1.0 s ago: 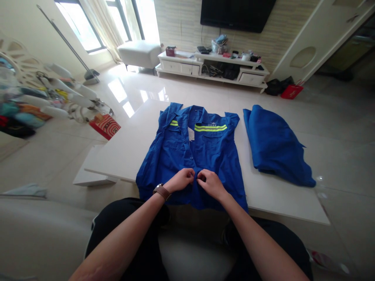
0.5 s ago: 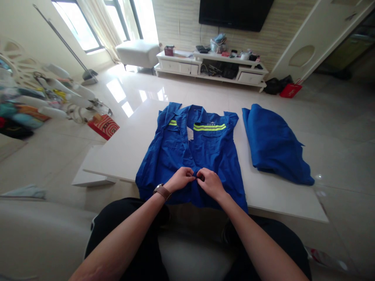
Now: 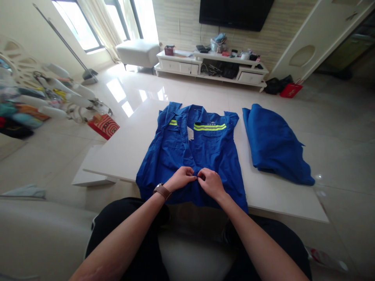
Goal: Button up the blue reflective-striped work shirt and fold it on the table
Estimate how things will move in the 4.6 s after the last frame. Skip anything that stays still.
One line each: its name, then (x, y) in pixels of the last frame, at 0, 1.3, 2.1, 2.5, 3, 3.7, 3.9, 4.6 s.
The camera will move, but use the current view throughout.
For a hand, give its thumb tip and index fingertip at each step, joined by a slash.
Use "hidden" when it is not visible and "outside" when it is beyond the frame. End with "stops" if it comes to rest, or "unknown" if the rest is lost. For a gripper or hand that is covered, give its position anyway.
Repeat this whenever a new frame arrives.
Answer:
left hand: (197, 178)/(194, 177) (199, 172)/(194, 176) (199, 171)/(194, 176) (199, 172)/(192, 172) (199, 172)/(193, 172) (197, 172)/(192, 172) (196, 172)/(192, 171) (197, 169)/(192, 168)

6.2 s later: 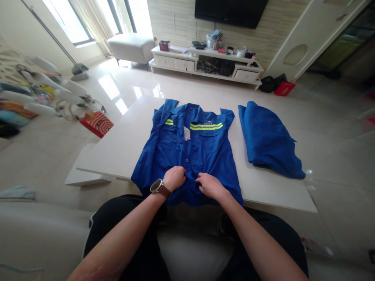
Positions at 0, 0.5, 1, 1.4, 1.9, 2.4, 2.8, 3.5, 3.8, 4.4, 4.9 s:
left hand: (183, 176)/(186, 178) (184, 173)/(185, 168) (185, 174)/(188, 171) (187, 176)/(189, 171) (188, 176)/(190, 173) (186, 174)/(188, 173) (190, 172)/(194, 174) (191, 173)/(195, 174) (191, 173)/(194, 173) (195, 171)/(194, 169) (193, 172)/(194, 169)
right hand: (200, 185)/(196, 185) (200, 176)/(194, 174) (197, 182)/(188, 181) (193, 176)/(195, 180) (199, 177)/(200, 174) (195, 174)/(197, 176) (195, 175)/(195, 176) (195, 172)/(194, 174) (194, 173)/(192, 175) (195, 173)/(192, 174) (196, 170)/(195, 172)

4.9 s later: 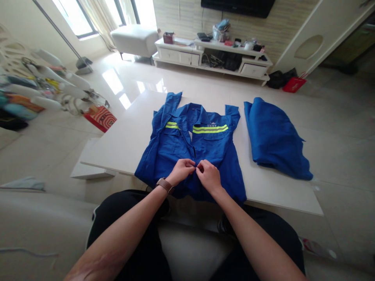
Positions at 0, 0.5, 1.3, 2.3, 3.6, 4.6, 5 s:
left hand: (195, 169)/(196, 166) (198, 166)/(194, 164) (196, 168)/(192, 167) (195, 170)/(193, 171) (187, 165)/(190, 164) (191, 171)/(196, 164) (190, 177)/(198, 168)
right hand: (198, 168)/(198, 170) (199, 167)/(198, 169) (197, 167)/(197, 169) (199, 166)/(198, 169) (197, 173)/(196, 172) (202, 168)/(200, 167) (204, 166)/(203, 163)

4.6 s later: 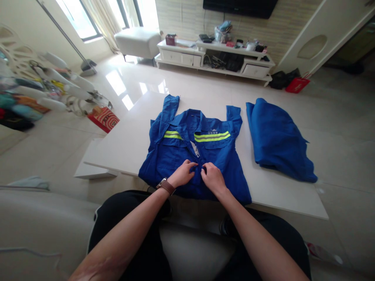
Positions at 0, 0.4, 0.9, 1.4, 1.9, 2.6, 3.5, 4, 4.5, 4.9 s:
left hand: (193, 172)/(198, 165) (191, 178)/(200, 169) (199, 174)/(204, 172) (201, 169)/(203, 161) (198, 165)/(201, 165) (200, 163)/(204, 163) (204, 162)/(203, 162) (204, 162)/(202, 160) stops
right hand: (203, 169)/(201, 168) (206, 167)/(204, 165) (206, 171)/(203, 166) (209, 169)/(206, 164) (207, 168)/(206, 163) (208, 167)/(208, 160) (203, 167)/(201, 162) (204, 167)/(202, 161) (205, 166)/(203, 159) (205, 167)/(201, 163)

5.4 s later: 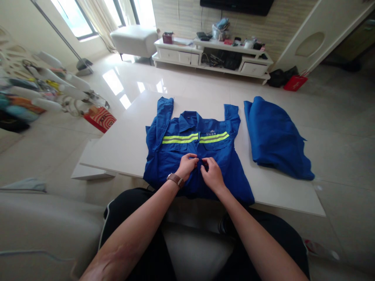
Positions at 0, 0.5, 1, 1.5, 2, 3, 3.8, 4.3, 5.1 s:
blue reflective-striped work shirt: (197, 155) (199, 156) (198, 157) (198, 157) (196, 161) stops
left hand: (200, 160)/(197, 157) (202, 169)/(199, 163) (199, 172)/(198, 163) (192, 169)/(195, 164) (194, 166)/(196, 160) (194, 167)/(199, 159) (194, 162)/(199, 160) stops
right hand: (203, 166)/(200, 161) (204, 164)/(204, 168) (204, 166)/(202, 164) (201, 175)/(198, 171) (199, 170)/(196, 161) (206, 161)/(203, 158) (205, 162)/(203, 159) (201, 163)/(202, 161) (200, 165)/(200, 160)

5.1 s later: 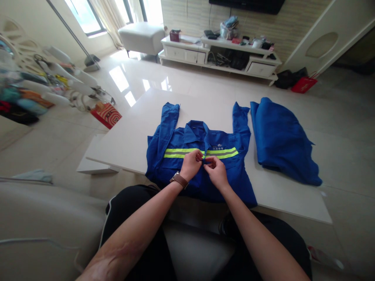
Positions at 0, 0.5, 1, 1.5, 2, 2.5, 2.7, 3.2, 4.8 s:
left hand: (199, 163)/(203, 159) (201, 162)/(203, 159) (200, 162)/(198, 156) (202, 160)/(198, 155) (202, 160)/(197, 155) (202, 160)/(198, 155) (202, 161)/(198, 154) (201, 164)/(200, 156) (196, 173)/(197, 160)
right hand: (204, 165)/(205, 160) (205, 165)/(203, 161) (204, 164)/(204, 160) (205, 165)/(204, 160) (205, 165)/(204, 159) (204, 166)/(204, 159) (205, 165)/(204, 158) (204, 166)/(202, 161) (209, 175)/(204, 164)

